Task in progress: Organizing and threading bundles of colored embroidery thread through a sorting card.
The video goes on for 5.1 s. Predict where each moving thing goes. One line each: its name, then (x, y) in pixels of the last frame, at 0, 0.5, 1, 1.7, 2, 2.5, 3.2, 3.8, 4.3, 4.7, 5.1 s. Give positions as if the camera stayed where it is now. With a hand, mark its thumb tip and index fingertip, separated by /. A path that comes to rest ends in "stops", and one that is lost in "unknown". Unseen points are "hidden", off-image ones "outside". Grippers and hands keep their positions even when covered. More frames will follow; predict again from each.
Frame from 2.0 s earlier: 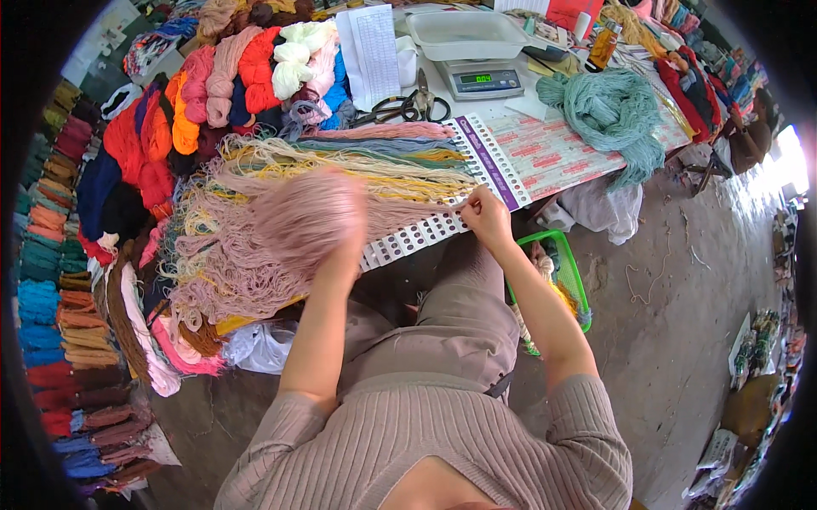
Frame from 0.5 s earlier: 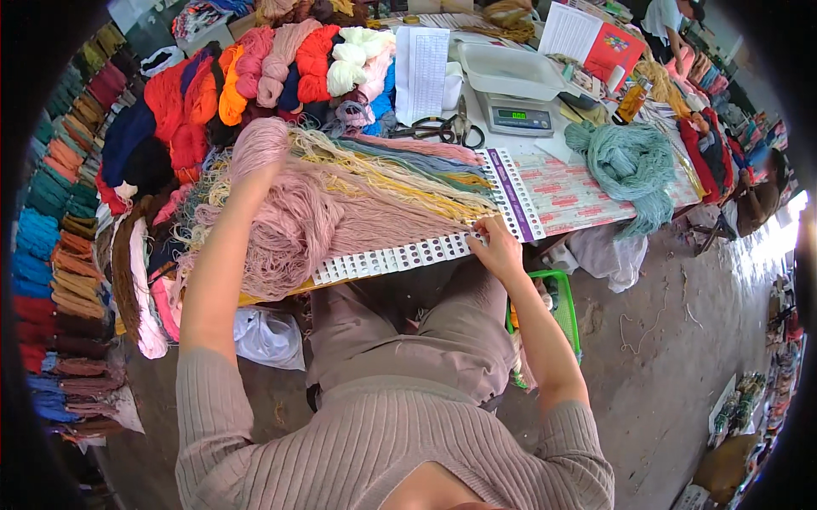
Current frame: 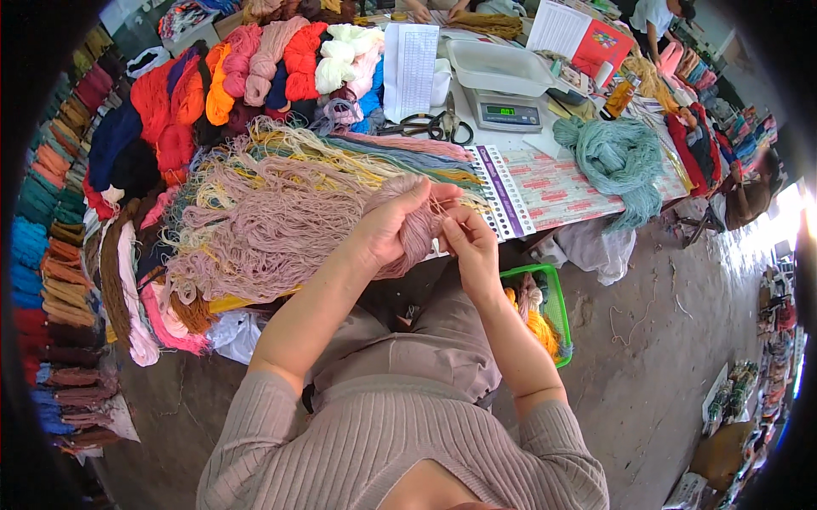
large dusty pink thread bundle: (406, 227) (397, 218) (397, 229) (391, 218) (387, 215) (385, 216) (398, 230) (323, 196) (200, 174) (376, 209) (422, 236)
thin bunch of dusty pink strands: hidden hidden hidden hidden hidden hidden hidden (532, 217) (606, 324) (581, 288) (520, 283)
left hand: (427, 182)/(455, 193) (421, 179)/(441, 195) (425, 188)/(454, 199) (405, 172)/(435, 177) (402, 168)/(433, 175) (399, 167)/(435, 183) (421, 188)/(457, 196) (287, 136)/(275, 168) (96, 109)/(108, 103) (401, 151)/(415, 161) (468, 210)/(473, 223)
right hand: (448, 221)/(443, 224) (449, 236)/(441, 247) (463, 218)/(453, 220) (473, 225)/(468, 234) (475, 226)/(471, 234) (444, 249)/(435, 258) (445, 221)/(441, 224) (595, 223)/(583, 220) (683, 319)/(679, 314) (521, 225)/(527, 215) (480, 219)/(483, 222)

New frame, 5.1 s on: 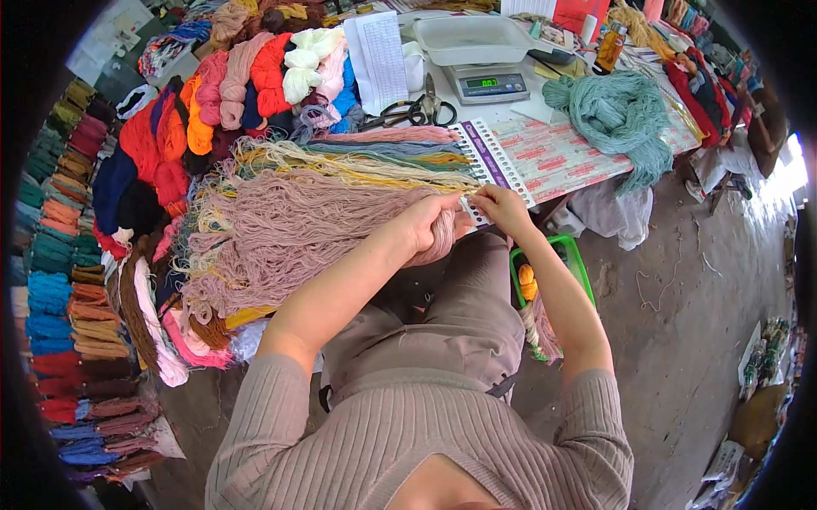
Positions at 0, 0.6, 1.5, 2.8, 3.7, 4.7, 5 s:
large dusty pink thread bundle: (415, 227) (410, 218) (396, 209) (381, 204) (395, 203) (387, 222) (385, 224)
thin bunch of dusty pink strands: (526, 261) (504, 235) (449, 182) (445, 206) (454, 204) hidden hidden
white and purple thread sorting card: (485, 163) (482, 163) (486, 161) (487, 162) (487, 163) (469, 175) (469, 175)
left hand: (458, 193)/(466, 205) (469, 202)/(472, 205) (429, 164)/(440, 154) (409, 190)/(408, 156) (429, 178)/(431, 153) (415, 190)/(440, 185) (395, 174)/(432, 180)
right hand: (474, 200)/(479, 202) (474, 199)/(476, 201) (476, 202)/(481, 192) (474, 212)/(481, 198) (473, 213)/(477, 198) (424, 213)/(422, 209) (435, 211)/(428, 211)

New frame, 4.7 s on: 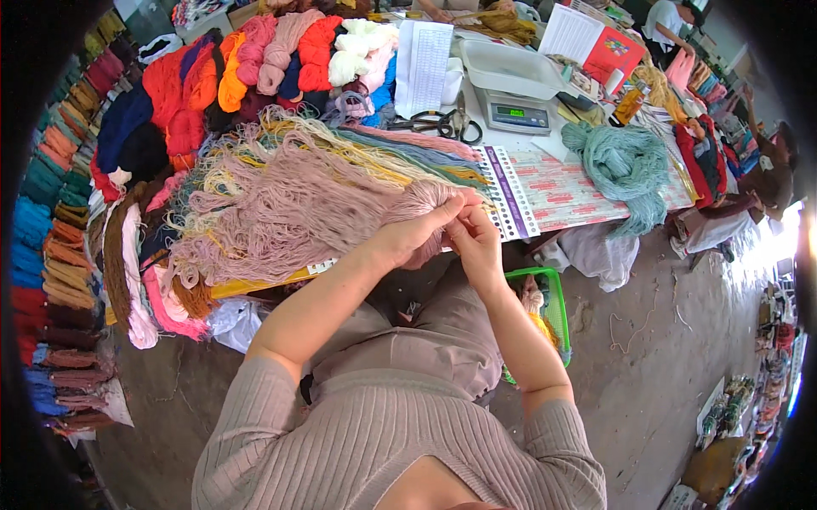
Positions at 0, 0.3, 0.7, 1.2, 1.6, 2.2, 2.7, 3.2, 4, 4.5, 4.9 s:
large dusty pink thread bundle: (419, 219) (418, 221) (420, 222) (413, 217) (405, 220) (415, 222) (400, 213) (398, 209) (401, 211) (400, 216) (407, 218)
left hand: (456, 195)/(474, 197) (440, 176)/(469, 190) (442, 181)/(470, 195) (434, 176)/(462, 187) (431, 176)/(456, 202) (443, 185)/(469, 194) (427, 172)/(446, 181) (426, 173)/(440, 189) (422, 169)/(440, 184) (422, 169)/(459, 191) (427, 176)/(455, 191)
right hand: (452, 218)/(449, 214) (466, 219)/(458, 218) (464, 221)/(458, 222) (475, 227)/(466, 238) (465, 240)/(450, 256) (455, 216)/(451, 219) (475, 218)/(467, 233) (482, 220)/(469, 236) (478, 221)/(461, 233) (477, 210)/(469, 213) (454, 210)/(450, 215)

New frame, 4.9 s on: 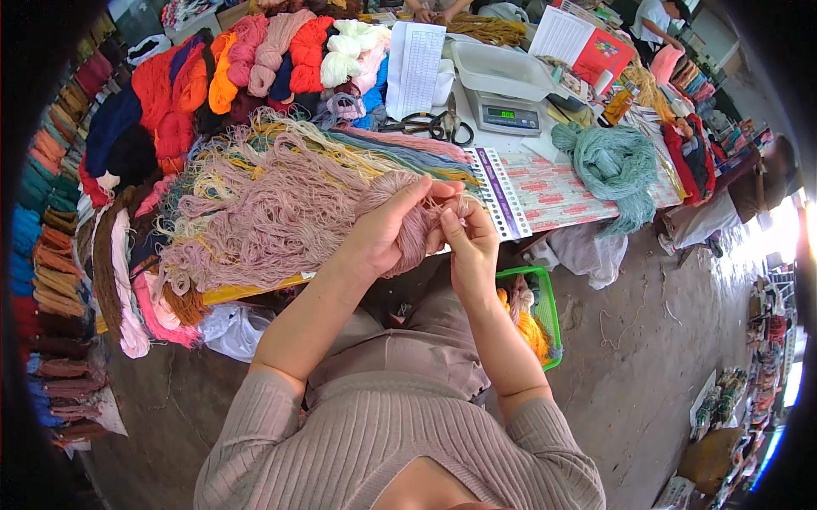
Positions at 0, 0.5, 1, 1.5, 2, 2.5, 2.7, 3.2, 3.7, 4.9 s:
large dusty pink thread bundle: (401, 222) (360, 202) (227, 186) (385, 200) (431, 223) (419, 217) (426, 219) (422, 200) (440, 216) (365, 186)
thin bunch of dusty pink strands: hidden (427, 219) (561, 274) (534, 277) (504, 263) (499, 259) (504, 263) (471, 195) (481, 212) (458, 216)
left hand: (420, 179)/(449, 194) (386, 146)/(394, 169) (164, 113)/(162, 125) (424, 151)/(433, 162) (485, 215)/(488, 221) (479, 223)/(478, 227) (463, 213)/(464, 220) (458, 165)/(464, 168) (469, 198)/(467, 204) (432, 184)/(422, 146)
right hand: (447, 213)/(443, 218) (461, 218)/(458, 223) (657, 300)/(652, 298) (525, 229)/(529, 218) (493, 219)/(495, 220) (489, 220)/(491, 218) (487, 222)/(492, 216) (487, 221)/(493, 215) (480, 226)/(484, 215) (495, 222)/(501, 220)

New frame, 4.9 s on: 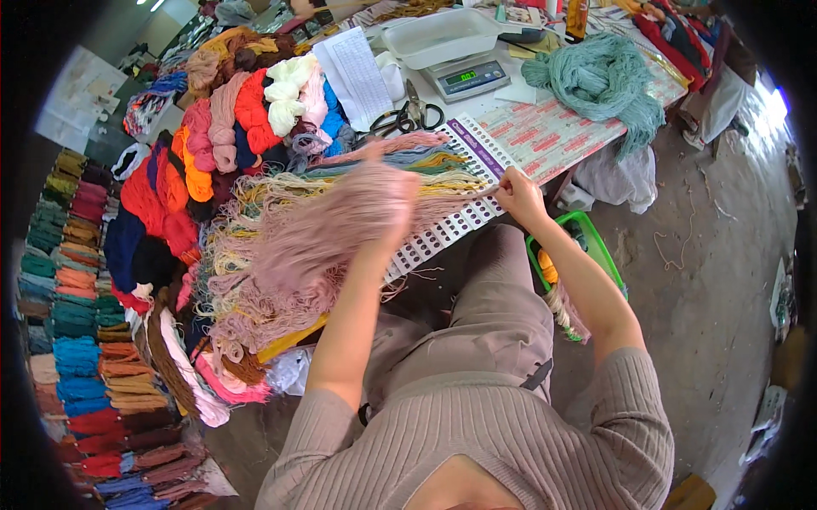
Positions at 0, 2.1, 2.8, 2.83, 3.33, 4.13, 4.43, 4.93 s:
large dusty pink thread bundle: (347, 214) (366, 194) (406, 229) (408, 228) (409, 226) (399, 217) (395, 221) (394, 232)
left hand: (408, 185)/(384, 153) (368, 162)/(363, 158) (420, 189)/(444, 184) (422, 186)/(449, 184) (423, 188)/(453, 188) (403, 176)/(435, 173) (399, 176)/(438, 174) (388, 179)/(435, 205)
right hand: (498, 190)/(504, 186) (486, 202)/(490, 189) (432, 215)/(429, 213) (436, 213)/(432, 214) (440, 213)/(436, 214) (467, 207)/(463, 219) (467, 207)/(462, 219) (522, 171)/(508, 174)

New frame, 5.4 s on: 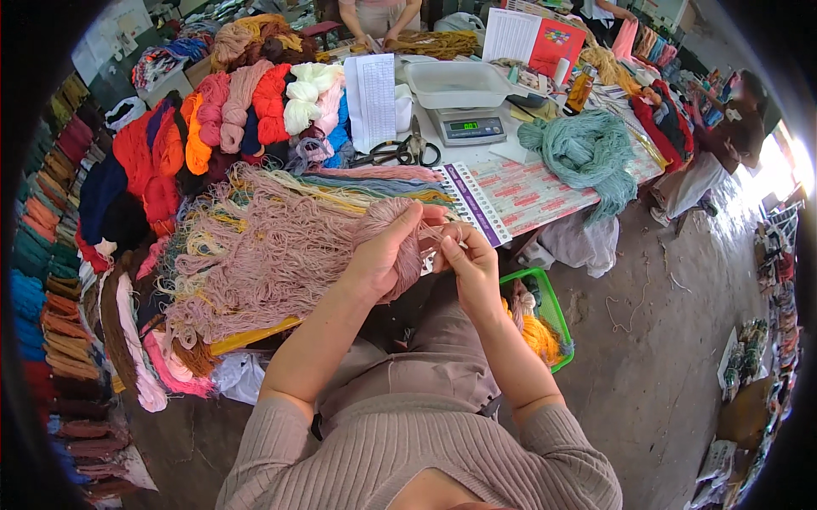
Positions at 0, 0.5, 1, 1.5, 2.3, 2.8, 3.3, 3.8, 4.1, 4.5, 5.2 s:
large dusty pink thread bundle: (396, 245) (393, 243) (390, 251) (398, 250) (294, 240) (200, 215) (418, 250) (411, 237) (410, 236) (416, 242) (420, 240)
thin bunch of dusty pink strands: hidden hidden hidden hidden (541, 237) (601, 322) (500, 278) (494, 266) stops
left hand: (415, 204)/(441, 211) (409, 201)/(435, 209) (396, 204)/(427, 238) (418, 210)/(446, 217) (238, 158)/(231, 182) (151, 118)/(172, 102) (461, 217)/(469, 230) (473, 230)/(476, 231) (470, 230)/(472, 235) (454, 225)/(458, 230) (479, 235)/(476, 241)
right hand: (448, 238)/(443, 239) (468, 236)/(459, 245) (509, 221)/(497, 226) (440, 241)/(436, 244) (631, 236)/(620, 232) (667, 280)/(665, 273) (480, 229)/(480, 230) stops

